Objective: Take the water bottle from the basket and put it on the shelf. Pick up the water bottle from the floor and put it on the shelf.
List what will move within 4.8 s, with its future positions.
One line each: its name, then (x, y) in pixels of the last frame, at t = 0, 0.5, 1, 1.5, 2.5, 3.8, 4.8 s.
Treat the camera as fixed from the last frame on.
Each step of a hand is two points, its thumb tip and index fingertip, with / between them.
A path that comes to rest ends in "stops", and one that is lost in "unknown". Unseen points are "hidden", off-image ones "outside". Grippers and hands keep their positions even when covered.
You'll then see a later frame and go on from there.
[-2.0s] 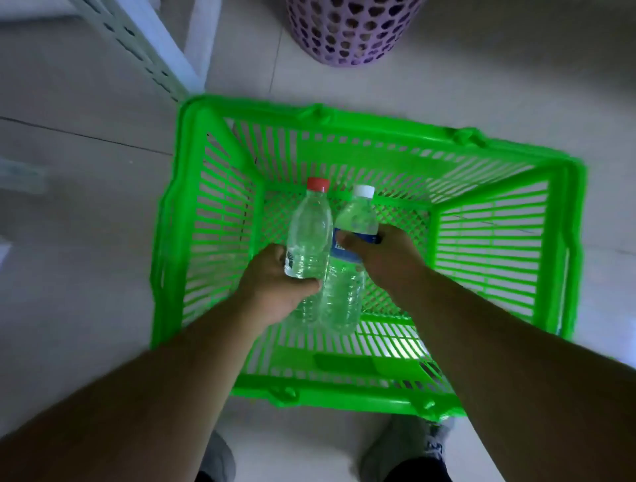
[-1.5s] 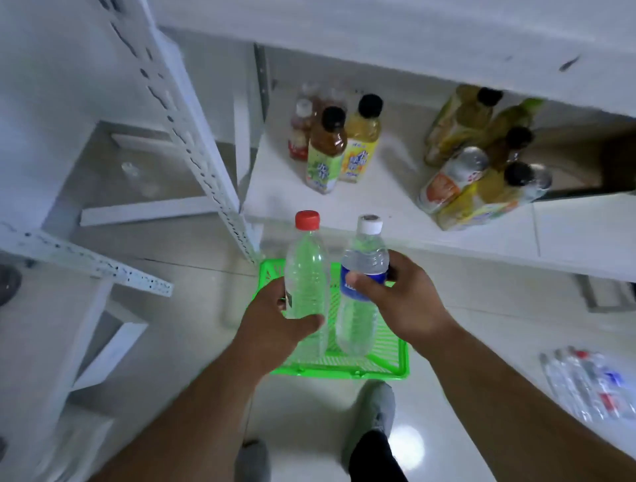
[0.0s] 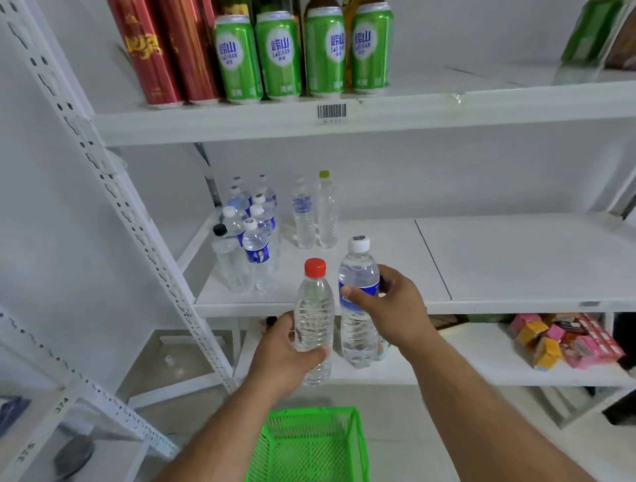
clear bottle with red cap: (314, 321) (303, 268) (304, 242) (305, 226) stops
blue-label water bottle: (359, 301) (343, 256) (337, 235) (328, 225) (328, 222) (332, 226) (332, 226)
left hand: (328, 352)/(313, 322) (315, 296)/(303, 272) (315, 267)/(306, 251) (316, 247)/(305, 233) (310, 243)/(299, 227) (437, 404)/(443, 371) outside/(635, 443)
right hand: (347, 289)/(354, 275) (331, 247)/(340, 236) (328, 228)/(331, 220) (322, 227)/(326, 219) (323, 223)/(326, 210) (452, 412)/(486, 395) outside

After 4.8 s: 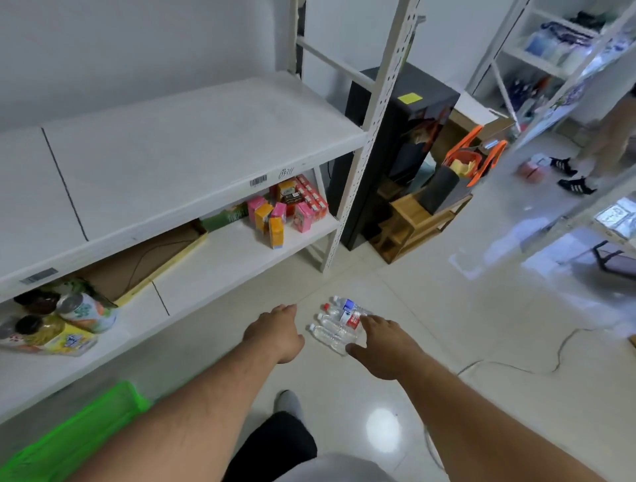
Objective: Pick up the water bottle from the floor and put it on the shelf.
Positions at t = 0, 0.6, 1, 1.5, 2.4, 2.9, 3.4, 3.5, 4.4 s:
unlabeled bottle with white cap: (327, 340) (327, 340) (327, 340) (327, 340) (321, 352) (298, 325) (301, 279) (306, 275) outside
unlabeled bottle with white cap: (336, 329) (336, 329) (336, 329) (336, 329) (331, 342) (308, 305) (307, 222) (316, 209) (106, 366)
left hand: (302, 332)/(294, 301) (328, 267)/(309, 248) (348, 288)/(324, 289) (334, 336)/(321, 338) (329, 347)/(325, 354) (312, 322)/(305, 327) (327, 278)/(308, 275) (334, 273)/(315, 271) outside
right hand: (347, 344)/(360, 322) (368, 268)/(371, 258) (378, 264)/(375, 260) (337, 318)/(334, 313) (321, 338)/(326, 336) (303, 303)/(302, 298) (314, 212)/(293, 202) (324, 198)/(300, 183) (43, 402)/(15, 369)

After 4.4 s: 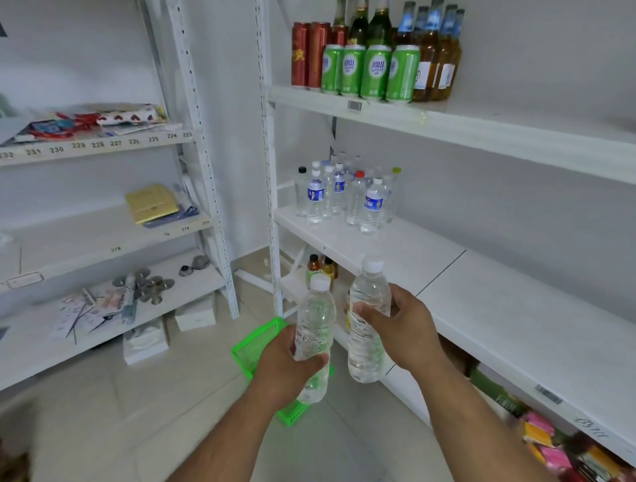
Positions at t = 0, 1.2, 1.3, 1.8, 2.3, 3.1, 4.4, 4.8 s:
unlabeled bottle with white cap: (315, 338) (311, 210) (311, 207) (326, 196) (341, 198) (346, 196) (337, 195) hidden
unlabeled bottle with white cap: (369, 321) (335, 202) (331, 199) (338, 195) (350, 193) (355, 188) (351, 203) hidden
left hand: (324, 357)/(315, 339) (313, 226)/(313, 216) (311, 222)/(312, 213) (326, 211)/(328, 201) (343, 212)/(345, 204) (347, 212)/(349, 201) (323, 298)/(349, 295) (346, 403)/(381, 402)
right hand: (359, 304)/(366, 293) (333, 198)/(341, 196) (331, 196)/(339, 195) (338, 197)/(347, 195) (349, 199)/(356, 192) (355, 197)/(362, 185) (325, 306)/(354, 320) (345, 425)/(381, 461)

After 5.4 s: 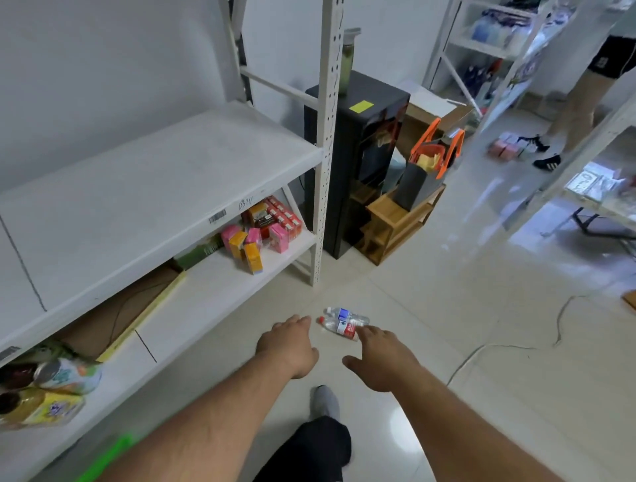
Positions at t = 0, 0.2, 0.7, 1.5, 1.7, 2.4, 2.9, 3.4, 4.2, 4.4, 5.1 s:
red-and-white label water bottle: (340, 328) (340, 328) (340, 328) (340, 328) (340, 328) (338, 331) (333, 333) (305, 309) (262, 425) (197, 480) outside
blue-label water bottle: (347, 317) (347, 317) (347, 317) (347, 317) (347, 317) (345, 320) (339, 316) (300, 269) (257, 300) (190, 345) outside
left hand: (317, 345)/(308, 312) (333, 307)/(322, 284) (337, 247)/(320, 234) (350, 284)/(334, 295) (345, 308)/(333, 319) (343, 327)/(336, 337) (341, 328)/(335, 333) (321, 301)/(307, 306) (307, 396)/(268, 420) (250, 441)/(196, 479) outside
right hand: (343, 356)/(358, 332) (358, 311)/(366, 288) (365, 247)/(365, 231) (356, 267)/(348, 263) (346, 296)/(343, 292) (337, 320)/(339, 315) (332, 316)/(332, 315) (296, 270)/(290, 267) (229, 313)/(182, 295) (154, 366)/(117, 336) outside

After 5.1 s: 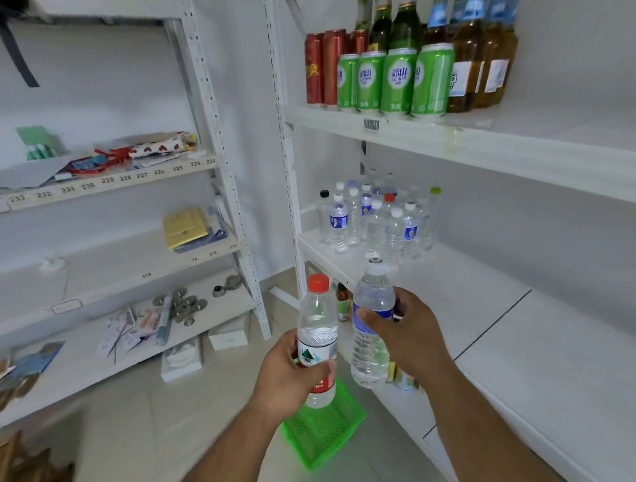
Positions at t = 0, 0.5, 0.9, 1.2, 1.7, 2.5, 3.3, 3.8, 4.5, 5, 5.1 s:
red-and-white label water bottle: (317, 341) (266, 283) (265, 267) (285, 257) (312, 247) (307, 238) (333, 232) (350, 228) (354, 236) stops
blue-label water bottle: (373, 323) (307, 279) (300, 262) (319, 255) (342, 248) (320, 235) (348, 236) (364, 234) (365, 239) (375, 252) (377, 251)
left hand: (330, 369)/(318, 338) (279, 304)/(274, 282) (273, 289)/(274, 270) (292, 278)/(292, 260) (316, 268)/(318, 251) (304, 256)/(313, 242) (331, 250)/(338, 235) (350, 249)/(353, 231) (354, 254)/(359, 238) (354, 257)/(357, 244) (354, 257)/(357, 245)
right hand: (363, 314)/(371, 294) (301, 272)/(312, 259) (296, 256)/(307, 246) (315, 250)/(326, 241) (338, 243)/(350, 234) (321, 230)/(335, 224) (348, 233)/(363, 229) (360, 234)/(375, 229) (359, 241)/(379, 233) (362, 258)/(383, 256) (363, 258)/(383, 256)

